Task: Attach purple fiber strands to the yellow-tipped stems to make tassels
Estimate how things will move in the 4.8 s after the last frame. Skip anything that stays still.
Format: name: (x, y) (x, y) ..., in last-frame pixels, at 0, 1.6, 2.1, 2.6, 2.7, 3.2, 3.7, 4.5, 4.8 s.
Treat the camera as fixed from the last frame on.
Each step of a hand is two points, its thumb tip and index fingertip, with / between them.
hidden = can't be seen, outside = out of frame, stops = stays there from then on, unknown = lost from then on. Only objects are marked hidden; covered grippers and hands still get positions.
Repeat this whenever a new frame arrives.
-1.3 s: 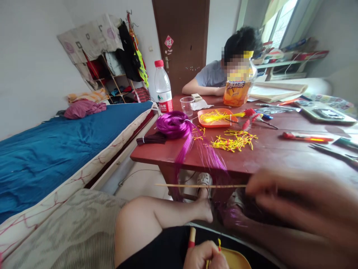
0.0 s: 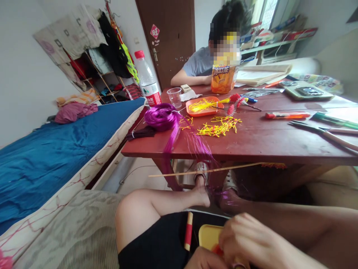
thin yellow-tipped stem: hidden (225, 254) (225, 268) (236, 257) (236, 259) (232, 256) (239, 255) (235, 251) (231, 243)
left hand: (218, 182)/(224, 183) (214, 236)/outside (206, 227)/(215, 251) (231, 259)/outside (230, 256)/outside (232, 258)/outside (238, 267)/outside (236, 263)/(231, 267) (229, 257)/(228, 253)
right hand: (250, 249)/(239, 261) (245, 244)/(237, 251) (235, 261)/(228, 268) (255, 252)/(238, 246) (251, 255)/(238, 250) (248, 246)/(234, 248) (234, 256)/(235, 267) (254, 267)/(243, 252) outside/(219, 258)

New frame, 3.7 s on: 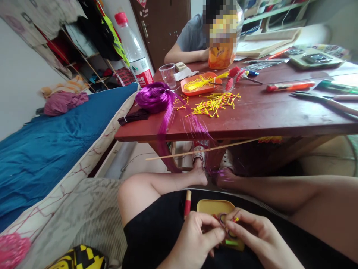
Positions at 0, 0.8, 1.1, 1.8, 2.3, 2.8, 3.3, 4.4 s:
thin yellow-tipped stem: (230, 221) (227, 218) (224, 212) hidden hidden hidden (230, 238) (222, 223)
left hand: (229, 231)/(226, 240) (228, 228)/(223, 232) (222, 224)/(220, 221) (221, 223)/(220, 228) (228, 226)/(228, 226) (227, 223)/(218, 227) (230, 237)/(226, 239) (223, 223)/(227, 230)
right hand: (226, 222)/(226, 231) (243, 230)/(234, 218) (229, 234)/(212, 225) (242, 231)/(218, 211) (238, 238)/(213, 225) (238, 221)/(227, 200) (232, 225)/(234, 235) (224, 216)/(222, 219)

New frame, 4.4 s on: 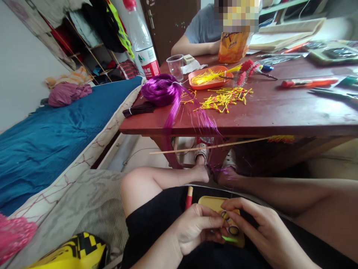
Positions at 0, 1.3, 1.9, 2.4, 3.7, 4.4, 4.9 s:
thin yellow-tipped stem: (225, 220) (227, 226) hidden hidden (221, 191) (221, 196) (221, 200)
left hand: (227, 220)/(230, 226) (229, 220)/(228, 226) (223, 213)/(224, 211) (230, 247)/(236, 246) (222, 220)/(230, 229) (227, 212)/(224, 215) (226, 209)/(226, 217)
right hand: (228, 212)/(225, 215) (227, 213)/(225, 218) (220, 237)/(210, 213) outside (211, 191)/(218, 204) (237, 219)/(226, 221) (221, 197)/(223, 207)

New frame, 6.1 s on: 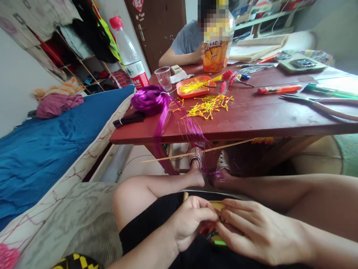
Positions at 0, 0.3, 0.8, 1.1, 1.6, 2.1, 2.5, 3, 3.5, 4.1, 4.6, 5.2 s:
thin yellow-tipped stem: (219, 214) (216, 206) (219, 212) (221, 217) (219, 212) (217, 208) (215, 205) hidden hidden (218, 214) (230, 234) (223, 220)
left hand: (219, 218)/(215, 221) (218, 213)/(221, 223) (220, 219)/(220, 228) (224, 222)/(223, 225) (217, 225)/(225, 233) (226, 222)/(225, 229) (219, 229)/(225, 235) (225, 230)/(226, 229) (218, 224)/(227, 236) (215, 222)/(222, 237) (226, 240)/(229, 237) (218, 228)/(231, 243)
right hand: (231, 231)/(217, 229) (216, 203)/(222, 217) (225, 224)/(214, 224) (231, 234)/(221, 239) (211, 194)/(215, 210) (223, 212)/(224, 232) (210, 198)/(216, 212) (232, 234)/(226, 246) (214, 203)/(218, 214) (212, 209)/(221, 223) (239, 249)/(226, 253) (213, 211)/(222, 224)

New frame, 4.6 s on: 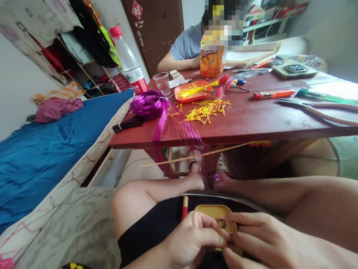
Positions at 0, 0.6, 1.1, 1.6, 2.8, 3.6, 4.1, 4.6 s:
thin yellow-tipped stem: (230, 240) (222, 226) (218, 217) (214, 217) (214, 221) (214, 221) stops
left hand: (226, 246)/(229, 243) (218, 234)/(231, 249) (212, 222)/(221, 234) (209, 218)/(217, 226) (208, 221)/(212, 227) (206, 221)/(213, 231) (209, 220)/(211, 226) (212, 220)/(212, 225)
right hand: (238, 255)/(226, 260) (213, 217)/(222, 229) (229, 219)/(217, 223) (217, 215)/(221, 228) (213, 220)/(219, 231) (210, 220)/(219, 230) (220, 221)/(215, 228) (222, 220)/(214, 229)

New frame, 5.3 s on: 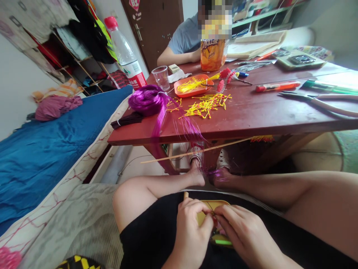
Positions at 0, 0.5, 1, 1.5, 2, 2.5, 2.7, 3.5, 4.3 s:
left hand: (207, 214)/(215, 220) (214, 207)/(213, 211) (215, 215)/(212, 215) (215, 210)/(212, 209) (214, 219)/(214, 225) (213, 216)/(220, 232) (212, 219)/(222, 233) (216, 218)/(214, 220) (211, 219)/(218, 236)
right hand: (222, 213)/(217, 223) (224, 211)/(216, 220) (227, 213)/(216, 216) (227, 221)/(215, 221) (227, 227)/(213, 228) (219, 219)/(219, 229) (218, 218)/(218, 229) (216, 214)/(217, 229) (212, 219)/(220, 233)

